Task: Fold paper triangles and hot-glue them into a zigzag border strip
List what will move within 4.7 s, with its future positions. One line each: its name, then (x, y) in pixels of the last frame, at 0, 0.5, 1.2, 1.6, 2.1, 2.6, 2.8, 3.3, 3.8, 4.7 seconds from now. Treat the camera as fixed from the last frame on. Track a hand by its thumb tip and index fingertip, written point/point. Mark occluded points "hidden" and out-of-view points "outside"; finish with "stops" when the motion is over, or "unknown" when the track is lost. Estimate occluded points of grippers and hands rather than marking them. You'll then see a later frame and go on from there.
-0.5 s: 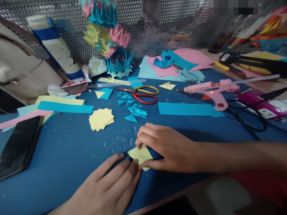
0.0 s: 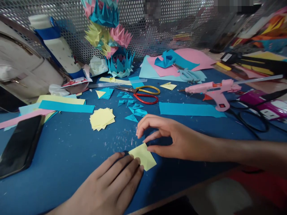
left hand: (134, 188)/(144, 170) (133, 191)/(144, 170) (134, 185)/(145, 167) (146, 203)/(150, 172) (147, 208)/(146, 170) (145, 212)/(141, 165) (144, 207)/(141, 167) (143, 208)/(141, 164) stops
right hand: (148, 149)/(139, 141) (146, 150)/(139, 147) (146, 150)/(140, 150) (145, 150)/(139, 150) (146, 148)/(140, 149) (144, 154)/(142, 155) (144, 155)/(144, 157) (150, 157)/(142, 159) (152, 162)/(146, 163) (150, 162)/(147, 163)

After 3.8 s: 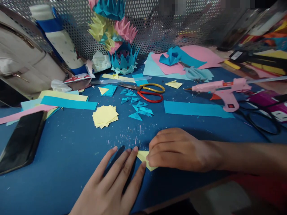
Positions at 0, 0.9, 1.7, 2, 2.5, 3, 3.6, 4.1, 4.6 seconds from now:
left hand: (148, 212)/(145, 163) (150, 210)/(144, 162) (144, 199)/(142, 166) (140, 201)/(142, 164) (140, 205)/(141, 163) (141, 206)/(142, 164) (146, 214)/(145, 162) (152, 211)/(147, 160) (147, 213)/(147, 161)
right hand: (159, 164)/(151, 163) (156, 163)/(153, 163) (158, 163)/(151, 163) (158, 163)/(151, 163) (157, 163)/(152, 163) (156, 164)/(152, 163) (159, 160)/(152, 161) (156, 156)/(147, 156) (157, 155)/(145, 157)

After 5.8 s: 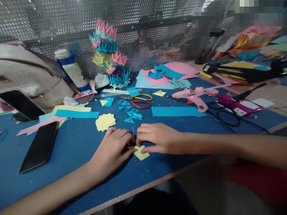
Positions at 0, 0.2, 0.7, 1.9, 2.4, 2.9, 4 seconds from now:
folded yellow paper piece: (140, 152) (141, 153) (140, 146) (139, 150) (139, 150) (140, 150) (139, 148)
left hand: (135, 147)/(134, 146) (135, 148)/(133, 147) (142, 154)/(137, 160) (137, 166)/(139, 155) (132, 162)/(139, 154) stops
right hand: (141, 153)/(141, 147) (141, 154)/(141, 144) (138, 141)/(137, 142) (139, 144)/(138, 145) (139, 145)/(137, 145) (142, 140)/(140, 143) (141, 144)/(137, 142)

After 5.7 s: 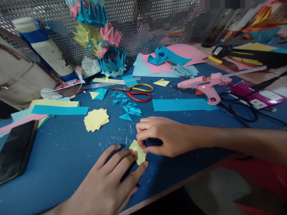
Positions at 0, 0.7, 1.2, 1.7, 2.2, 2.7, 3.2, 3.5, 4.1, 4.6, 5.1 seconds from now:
folded yellow paper piece: (138, 152) (138, 151) (139, 153) (139, 154) (138, 152) (138, 151) (139, 152) (139, 155) (143, 155) (145, 157) (146, 158)
left hand: (137, 180)/(148, 164) (137, 181)/(147, 164) (139, 192)/(145, 169) (137, 195)/(147, 173) (140, 197)/(145, 166) (140, 198)/(146, 164) (141, 195)/(146, 167) (140, 195)/(146, 167) outside/(146, 176) outside/(142, 169) outside/(138, 163)
right hand: (144, 149)/(146, 150) (143, 148)/(146, 149) (143, 148)/(145, 149) (143, 148)/(145, 149) (144, 148)/(143, 146) (158, 158)/(145, 154) (147, 142)/(146, 141) (132, 146)/(132, 144) (149, 150)/(141, 145) (141, 146)/(141, 148) (141, 147)/(143, 147)

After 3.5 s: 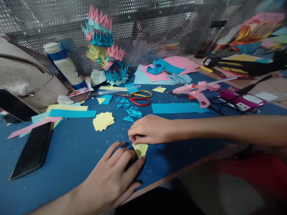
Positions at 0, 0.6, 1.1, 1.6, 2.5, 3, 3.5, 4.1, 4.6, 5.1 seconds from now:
folded yellow paper piece: (141, 149) (144, 150) (146, 152) (146, 152) (146, 153) (146, 151) (146, 153) (146, 154) (142, 150) (142, 145)
left hand: (141, 179)/(146, 159) (147, 203)/(147, 167) (148, 207)/(143, 161) (145, 204)/(140, 157) (139, 192)/(140, 158) (149, 211)/(142, 159) (148, 209)/(139, 160) (147, 202)/(141, 158) (134, 141)/(132, 143) (132, 139)/(131, 144)
right hand: (135, 142)/(134, 141) (149, 145)/(142, 142) (142, 142)/(142, 145) (142, 143)/(143, 144) (145, 145)/(147, 146) (150, 143)/(156, 144) (134, 148)/(138, 146) (141, 144)/(144, 144) (137, 143)/(141, 141) (137, 137)/(140, 138)

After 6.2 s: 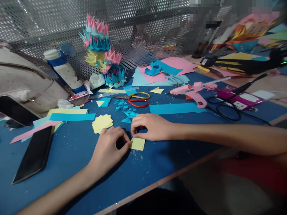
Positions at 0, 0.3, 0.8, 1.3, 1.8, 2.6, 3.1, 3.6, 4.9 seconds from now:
left hand: (128, 140)/(128, 145) (129, 140)/(128, 143) (126, 149)/(130, 147) (126, 150)/(129, 147) (127, 156)/(137, 149) (128, 159)/(138, 150) (125, 157)/(136, 150) (125, 158)/(138, 149) (123, 163)/(138, 150)
right hand: (135, 135)/(135, 136) (134, 138)/(136, 139) (139, 137)/(147, 137) (138, 152)/(141, 145) (138, 141)/(140, 140) (139, 139)/(139, 141) (137, 145)/(138, 144) (138, 141)/(138, 143) (137, 137)/(139, 136)

